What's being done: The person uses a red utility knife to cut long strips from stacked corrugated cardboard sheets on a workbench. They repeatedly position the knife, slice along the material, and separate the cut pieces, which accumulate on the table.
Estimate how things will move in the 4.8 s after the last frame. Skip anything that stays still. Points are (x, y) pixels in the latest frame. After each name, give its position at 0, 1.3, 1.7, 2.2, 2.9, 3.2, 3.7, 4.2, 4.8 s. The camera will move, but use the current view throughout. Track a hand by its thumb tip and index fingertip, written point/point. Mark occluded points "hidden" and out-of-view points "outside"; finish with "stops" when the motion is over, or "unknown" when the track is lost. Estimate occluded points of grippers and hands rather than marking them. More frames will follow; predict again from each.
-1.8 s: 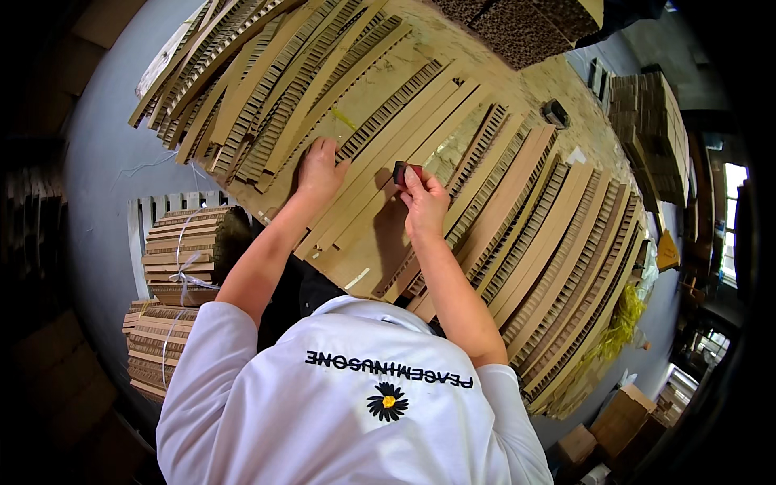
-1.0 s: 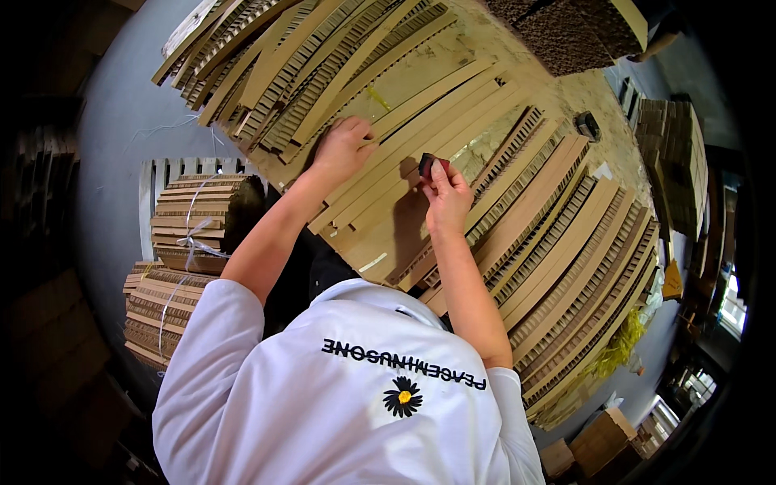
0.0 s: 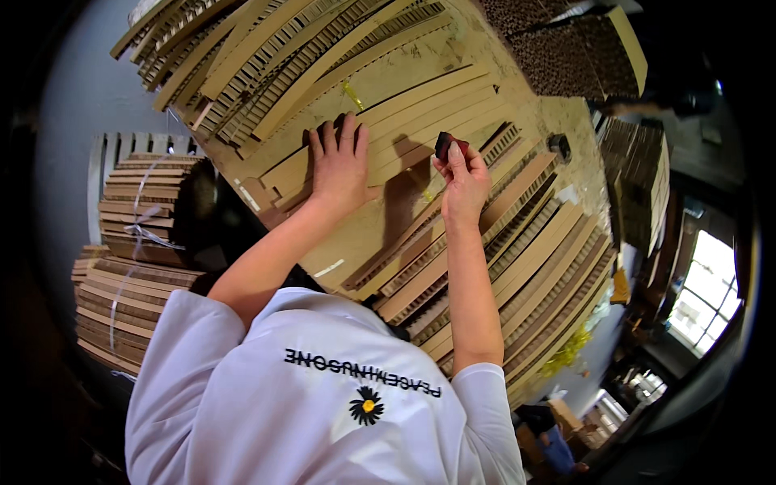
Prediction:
small red and black hand tool: (450, 147) (405, 122) (404, 121) (402, 122) (432, 127) (427, 128) (424, 128) (420, 126) (440, 136)
long honeycomb cardboard strip: (364, 119) (356, 157) (356, 157) (356, 153) (362, 149) (361, 148) (363, 113) (315, 92) hidden
long honeycomb cardboard strip: (371, 132) (362, 157) (362, 157) (362, 157) (362, 157) (362, 157) (362, 157) (366, 151) (365, 108)
long honeycomb cardboard strip: (377, 144) (369, 164) stops
long honeycomb cardboard strip: (382, 156) (381, 178) stops
long honeycomb cardboard strip: (387, 170) (389, 193) stops
left hand: (372, 190)/(357, 128) (345, 234)/(341, 166) (343, 228)/(340, 163) (337, 154)/(340, 139) (342, 142)/(342, 136) (341, 143)/(340, 137) (342, 116)/(339, 109) (359, 146)/(355, 139) (359, 109)/(354, 105)
right hand: (452, 144)/(450, 141) (413, 126)/(403, 116) (411, 125)/(401, 114) (409, 127)/(402, 116) (440, 133)/(429, 120) (432, 133)/(424, 120) (429, 134)/(426, 123) (425, 129)/(422, 120) (449, 140)/(441, 128)

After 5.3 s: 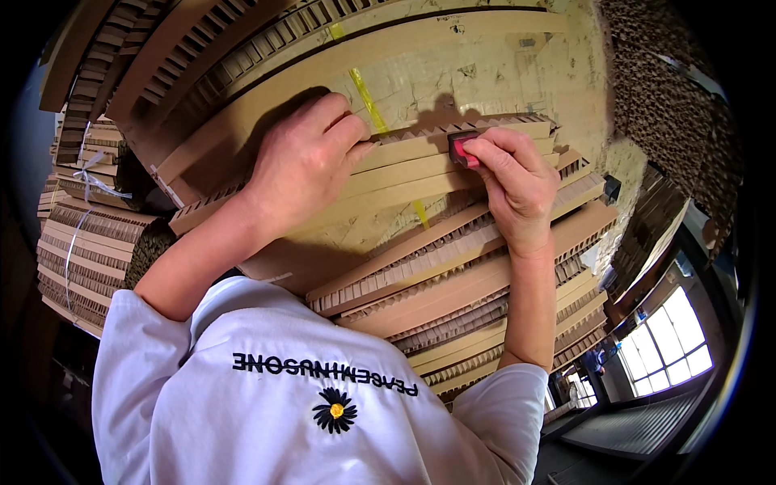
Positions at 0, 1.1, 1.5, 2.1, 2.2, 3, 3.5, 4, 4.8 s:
small red and black hand tool: (464, 148) (461, 148) (466, 148) (472, 166) (472, 165) (469, 166) (468, 165) (475, 199) (463, 186)
long honeycomb cardboard strip: (370, 158) (377, 156) (379, 153) (242, 30) (298, 65) stops
long honeycomb cardboard strip: (373, 179) (373, 179) (373, 179) (373, 179) (387, 174) (383, 177) (380, 175) (378, 102) (349, 60)
left hand: (362, 151)/(353, 142) (364, 155)/(361, 145) (373, 151)/(366, 141) (376, 162)/(374, 145) (375, 181)/(372, 166) (372, 179)/(368, 169) (370, 174)/(365, 165) (348, 117)/(334, 111) (370, 208)/(381, 180)
right hand: (473, 156)/(469, 142) (476, 159)/(467, 145) (486, 158)/(477, 145) (478, 175)/(477, 163) (480, 174)/(479, 163) (484, 175)/(478, 166) (479, 174)/(475, 164) (482, 204)/(480, 199) (476, 196)/(470, 186)

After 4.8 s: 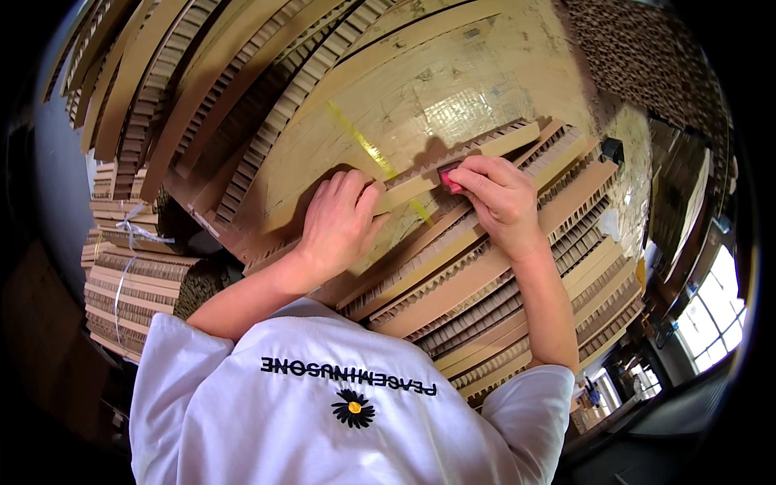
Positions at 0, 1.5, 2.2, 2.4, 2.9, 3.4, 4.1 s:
small red and black hand tool: (451, 178) (615, 214) (389, 192) (376, 187) (370, 187) stops
long honeycomb cardboard strip: (388, 200) (391, 177) (343, 173) (347, 177) (351, 175) (347, 173) (335, 163)
left hand: (378, 218)/(379, 190) (379, 200)/(382, 177) (320, 201)/(324, 177) (329, 203)/(329, 178) (330, 202)/(329, 176) (327, 203)/(325, 176) (308, 199)/(311, 171)
right hand: (467, 186)/(455, 176) (618, 219)/(622, 209) (396, 194)/(394, 186) (380, 190)/(377, 182) (375, 190)/(372, 182) (371, 185)/(371, 185) (392, 185)/(384, 185)

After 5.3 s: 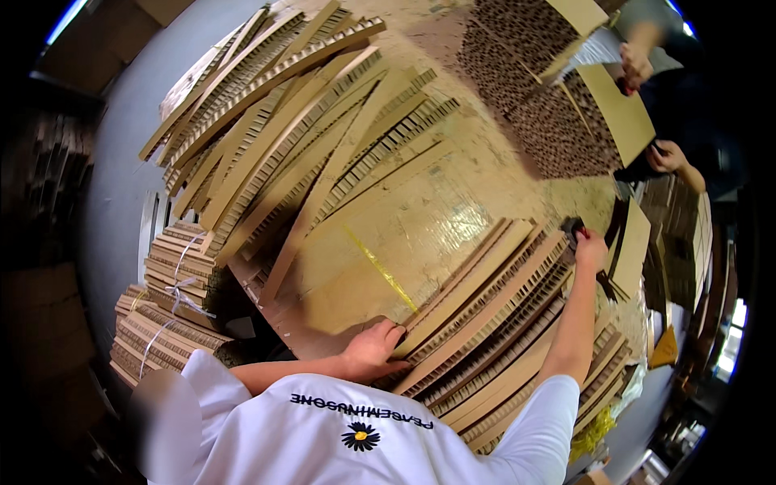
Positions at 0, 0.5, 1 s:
small red and black hand tool: (578, 232) (617, 231) (563, 295)
long honeycomb cardboard strip: (430, 306) (430, 306) (424, 326)
left hand: (403, 365)/(401, 331) (424, 360)/(413, 327) (433, 344)/(421, 307)
right hand: (579, 232)/(586, 231) (613, 226)/(618, 226) (570, 304)/(568, 298)

